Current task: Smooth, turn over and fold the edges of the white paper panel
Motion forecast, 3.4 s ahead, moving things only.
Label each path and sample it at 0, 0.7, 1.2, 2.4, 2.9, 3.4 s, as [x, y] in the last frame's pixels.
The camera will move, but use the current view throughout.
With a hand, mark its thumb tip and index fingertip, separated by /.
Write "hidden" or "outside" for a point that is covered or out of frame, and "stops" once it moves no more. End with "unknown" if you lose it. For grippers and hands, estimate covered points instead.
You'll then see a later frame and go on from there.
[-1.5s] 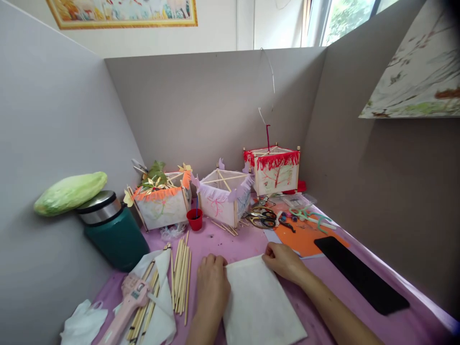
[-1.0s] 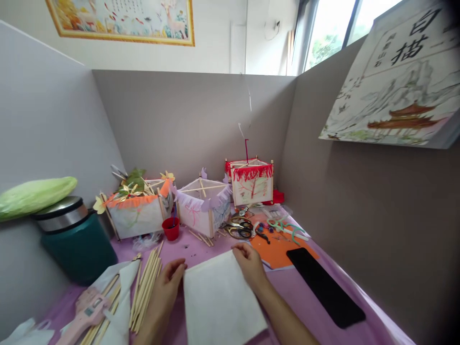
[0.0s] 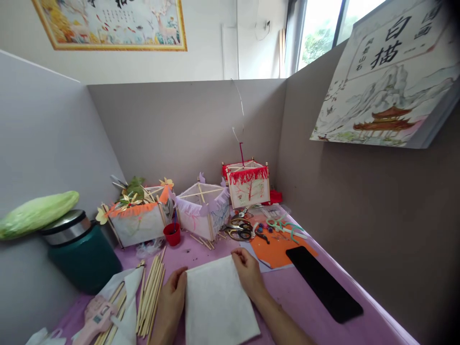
black-handled scissors: [239, 230] [239, 230] [238, 227] [244, 254] stops
left hand: [185, 270]/[188, 268] [200, 270]/[201, 262] [202, 278]/[206, 273] [203, 282]/[206, 279] [204, 280]/[207, 276] [202, 277]/[206, 276]
right hand: [233, 252]/[231, 256] [236, 248]/[235, 254] [245, 229]/[247, 227] [214, 267]/[207, 263] [244, 211]/[246, 206] unknown

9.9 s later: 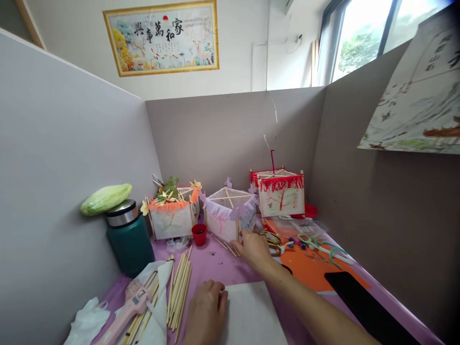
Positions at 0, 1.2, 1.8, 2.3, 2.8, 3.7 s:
gold-handled scissors: [270, 240] [270, 240] [264, 240] [258, 240] [265, 248] [281, 267]
purple-fringed lantern: [230, 214] [224, 207] [221, 211] stops
left hand: [222, 291]/[226, 296] [223, 299]/[227, 301] [222, 301]/[227, 304] stops
right hand: [235, 241]/[242, 239] [240, 217]/[245, 217] [237, 223]/[241, 224] [261, 242]/[263, 237] unknown

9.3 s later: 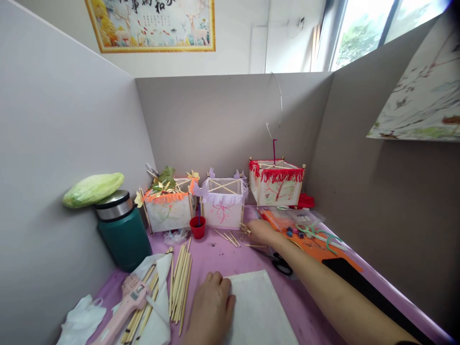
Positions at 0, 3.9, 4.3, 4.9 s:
bunch of short wooden sticks: [229, 238] [230, 234] [224, 251] outside
left hand: [229, 295]/[231, 295] [228, 231]/[226, 233] [225, 236]/[232, 241] outside
right hand: [246, 233]/[248, 229] [233, 250]/[237, 247] [228, 245]/[231, 247] [231, 284]/[223, 280]

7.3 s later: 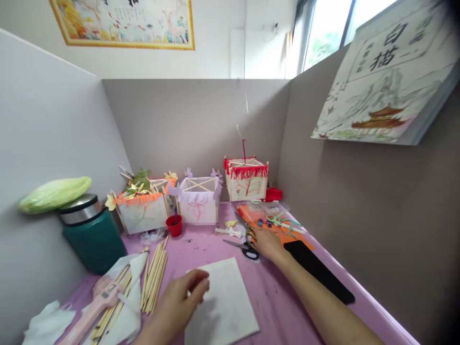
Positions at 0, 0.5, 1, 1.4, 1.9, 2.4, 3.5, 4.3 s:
black-handled scissors: [246, 249] [246, 249] [246, 249] [246, 249] [245, 244] [252, 227] [265, 210] [265, 210]
gold-handled scissors: [249, 233] [257, 214] [265, 210] stops
small white paper scrap: [235, 232] [235, 232] [235, 232] [235, 232] [235, 232] [235, 232] [209, 228] hidden
right hand: [253, 240]/[253, 235] [259, 218]/[260, 214] [244, 225]/[244, 225] [243, 225]/[242, 224] [249, 247]/[241, 241] [254, 232]/[252, 228] [218, 231]/[218, 231] [232, 220]/[235, 217]

